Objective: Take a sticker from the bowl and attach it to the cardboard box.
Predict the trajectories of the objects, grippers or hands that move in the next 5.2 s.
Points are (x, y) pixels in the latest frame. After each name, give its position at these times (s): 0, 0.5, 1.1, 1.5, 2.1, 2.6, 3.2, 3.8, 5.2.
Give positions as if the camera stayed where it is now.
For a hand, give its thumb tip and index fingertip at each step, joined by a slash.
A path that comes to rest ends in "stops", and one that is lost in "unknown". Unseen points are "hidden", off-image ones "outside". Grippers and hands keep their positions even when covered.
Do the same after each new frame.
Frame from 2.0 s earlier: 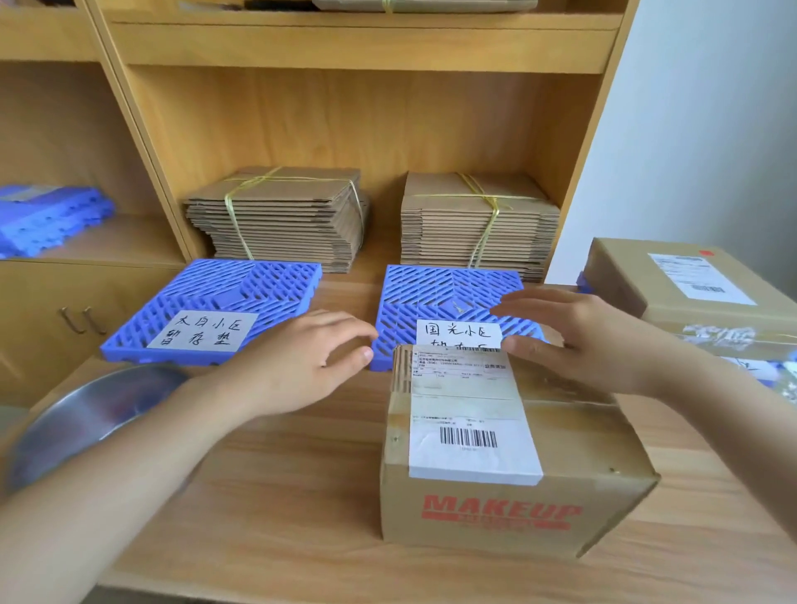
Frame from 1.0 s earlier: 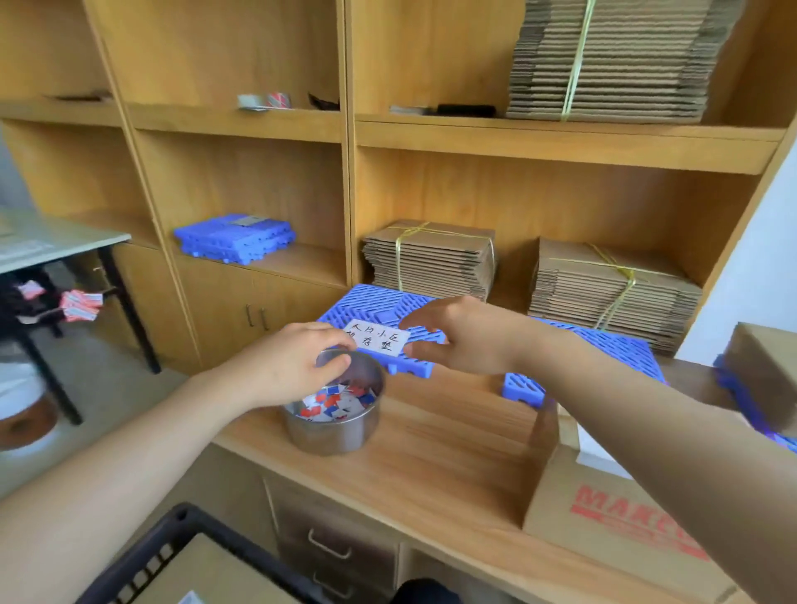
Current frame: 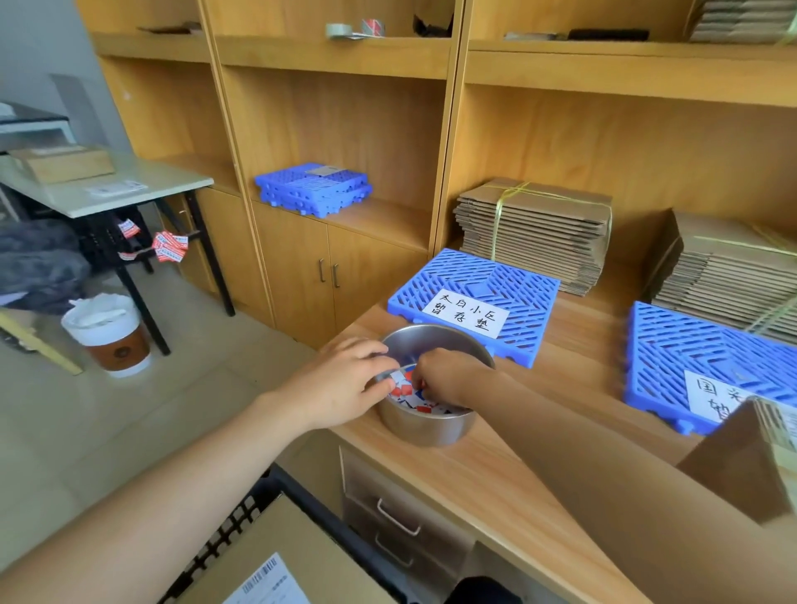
small blue sticker: hidden hidden hidden (532, 355) outside outside outside outside outside
left hand: (391, 378)/(399, 360) (391, 377)/(400, 356) (396, 372)/(409, 360) (508, 369)/(509, 371) outside outside outside outside outside
right hand: (427, 387)/(418, 388) (429, 376)/(418, 381) (442, 359)/(434, 361) (552, 354)/(536, 345) outside outside outside outside outside

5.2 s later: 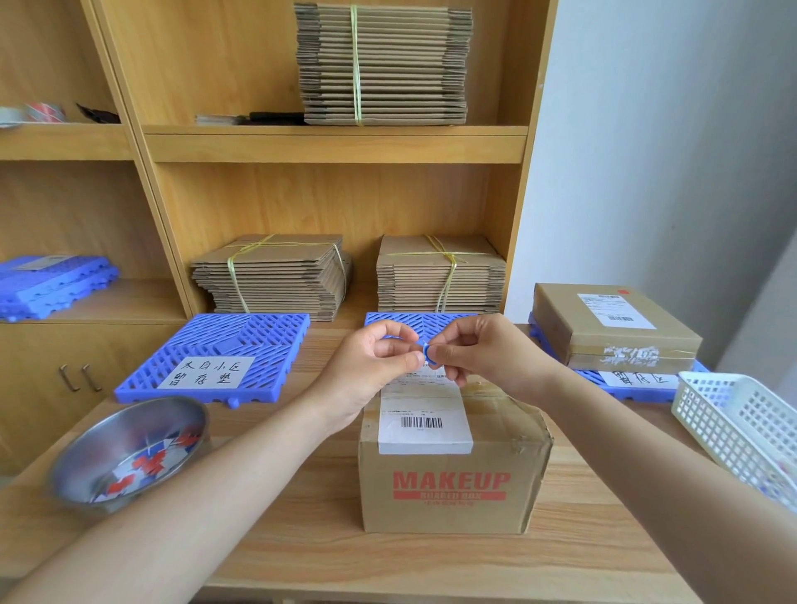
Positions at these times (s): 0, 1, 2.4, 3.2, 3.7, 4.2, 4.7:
right hand: (430, 351)/(432, 358) (429, 348)/(426, 353) (437, 343)/(434, 348) (432, 345)/(429, 349) (429, 347)/(426, 352) (432, 340)/(436, 331) (424, 340)/(425, 343)

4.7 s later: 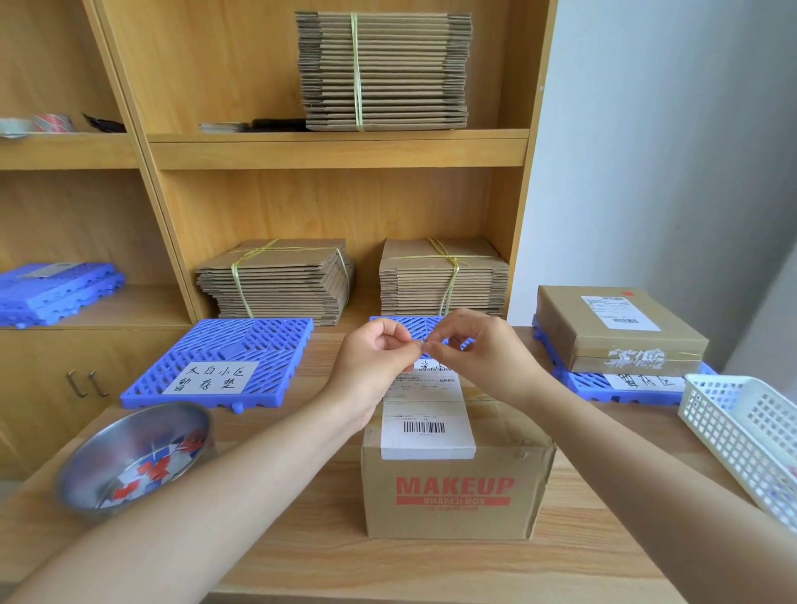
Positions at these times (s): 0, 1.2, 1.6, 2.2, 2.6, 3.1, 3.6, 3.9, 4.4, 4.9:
small blue sticker: (422, 347) outside outside (770, 396) (568, 342) (473, 340) (480, 338) (477, 349) (473, 373) (470, 375)
small white sticker backing paper: (417, 347) (794, 421) outside (749, 391) hidden hidden hidden hidden hidden hidden
left hand: (420, 349)/(409, 342) outside/(786, 417) outside (738, 387)/(738, 400) (555, 335)/(561, 351) (466, 335)/(465, 340) (464, 324)/(470, 336) (461, 332)/(462, 341) (440, 366)/(435, 356) (442, 371)/(433, 356)
right hand: (426, 345)/(427, 347) outside outside (778, 403)/(777, 409) (582, 350)/(576, 351) (483, 344)/(478, 343) (485, 327)/(483, 345) (478, 341)/(485, 360) (476, 368)/(480, 376) (461, 379)/(485, 373)

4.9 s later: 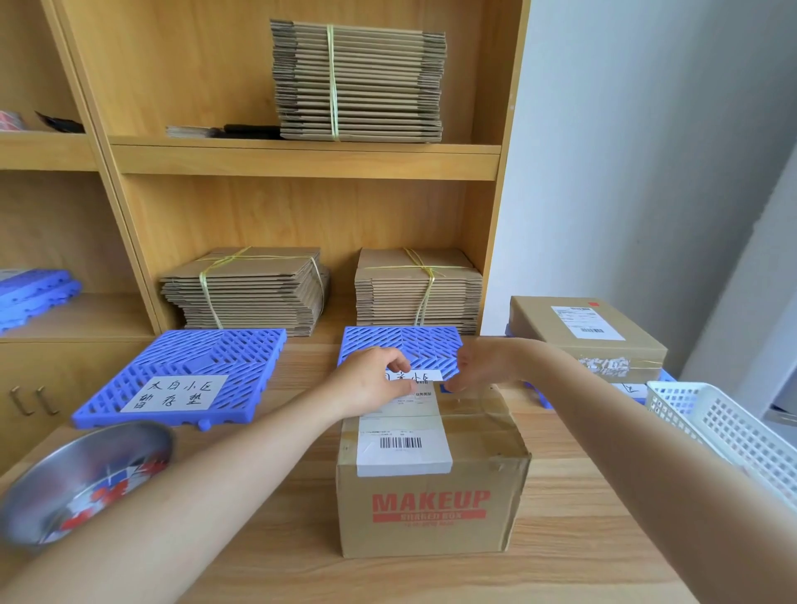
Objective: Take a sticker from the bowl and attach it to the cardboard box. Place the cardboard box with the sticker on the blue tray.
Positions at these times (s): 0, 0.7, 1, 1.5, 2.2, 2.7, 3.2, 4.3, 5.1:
cardboard box with red MAKEUP print: (431, 472) (431, 472) (431, 472) (431, 472) (431, 472) (428, 471) (399, 358) (386, 308) (385, 299)
small blue sticker: (446, 387) (448, 387) (449, 386) (449, 386) (449, 386) (447, 388) (418, 292) (397, 264) (399, 256)
left hand: (418, 383)/(409, 369) (415, 382)/(401, 356) (414, 381)/(396, 358) (415, 381)/(397, 357) (413, 393)/(402, 373) (408, 486)/(403, 413) (378, 360)/(375, 312) (367, 308)/(370, 277) (350, 314)/(347, 297)
right hand: (437, 391)/(461, 384) (438, 374)/(453, 348) (463, 367)/(469, 346) (461, 369)/(475, 340) (449, 413)/(460, 369) (476, 481)/(455, 417) (438, 354)/(422, 311) (415, 302)/(405, 281) (405, 290)/(399, 289)

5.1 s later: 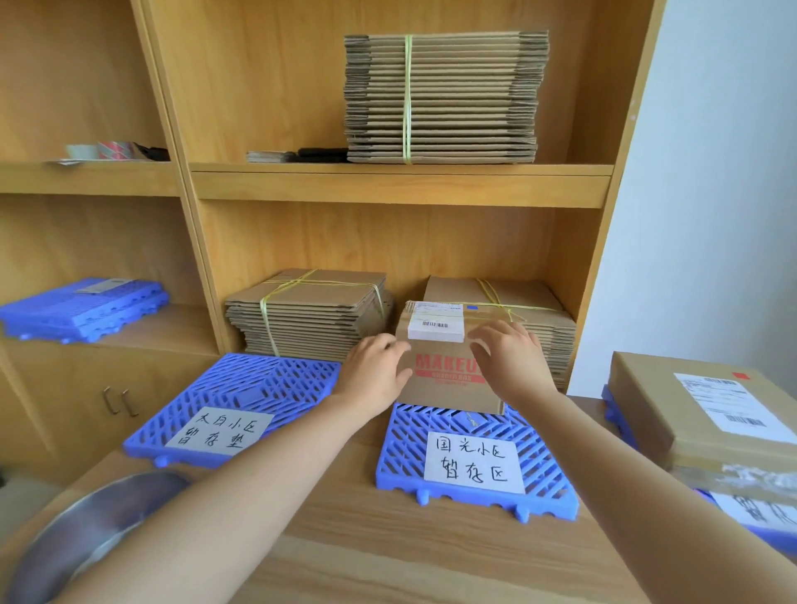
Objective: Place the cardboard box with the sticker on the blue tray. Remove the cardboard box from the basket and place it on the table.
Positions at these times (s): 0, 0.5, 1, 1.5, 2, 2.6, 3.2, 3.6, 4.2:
cardboard box with red MAKEUP print: (451, 357) outside stops
left hand: (408, 368)/(406, 346) (180, 467)/(185, 480) outside unknown
right hand: (477, 345)/(470, 341) (304, 417)/(310, 432) outside unknown

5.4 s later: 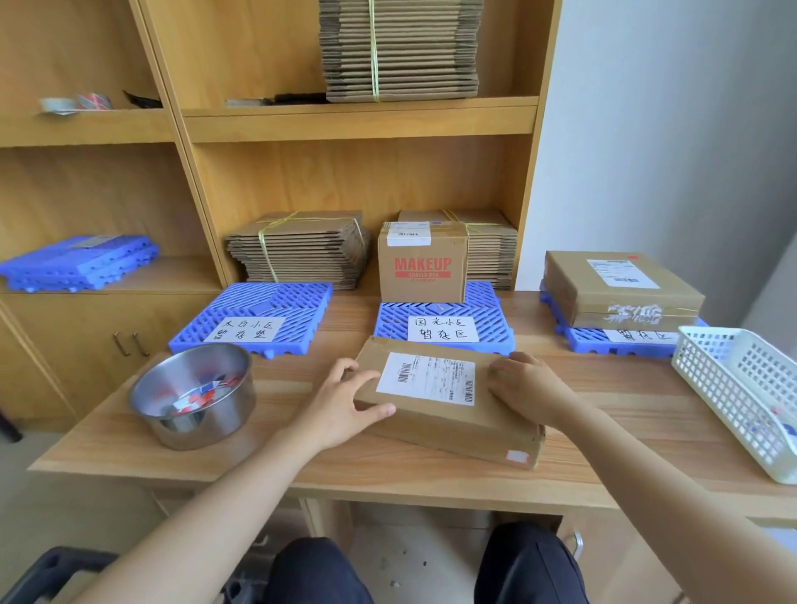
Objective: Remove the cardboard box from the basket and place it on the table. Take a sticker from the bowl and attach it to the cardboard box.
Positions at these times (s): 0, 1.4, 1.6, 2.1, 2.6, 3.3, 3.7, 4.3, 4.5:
long flat cardboard box with white label: (448, 399) (420, 441) (432, 434) (432, 421) (422, 407) stops
left hand: (393, 408)/(378, 375) (392, 448)/(376, 410) (401, 423)/(388, 395) (385, 354)/(388, 355) (374, 352)/(383, 354) (260, 338)/(275, 340) (154, 372)/(167, 369) (132, 391)/(142, 390) (136, 390)/(148, 389)
right hand: (497, 375)/(490, 393) (482, 378)/(454, 374) (486, 373)/(462, 368) (466, 348)/(452, 344) (459, 342)/(446, 343) (331, 320)/(322, 331) (228, 354)/(217, 362) (200, 415)/(198, 411) (201, 405)/(196, 406)

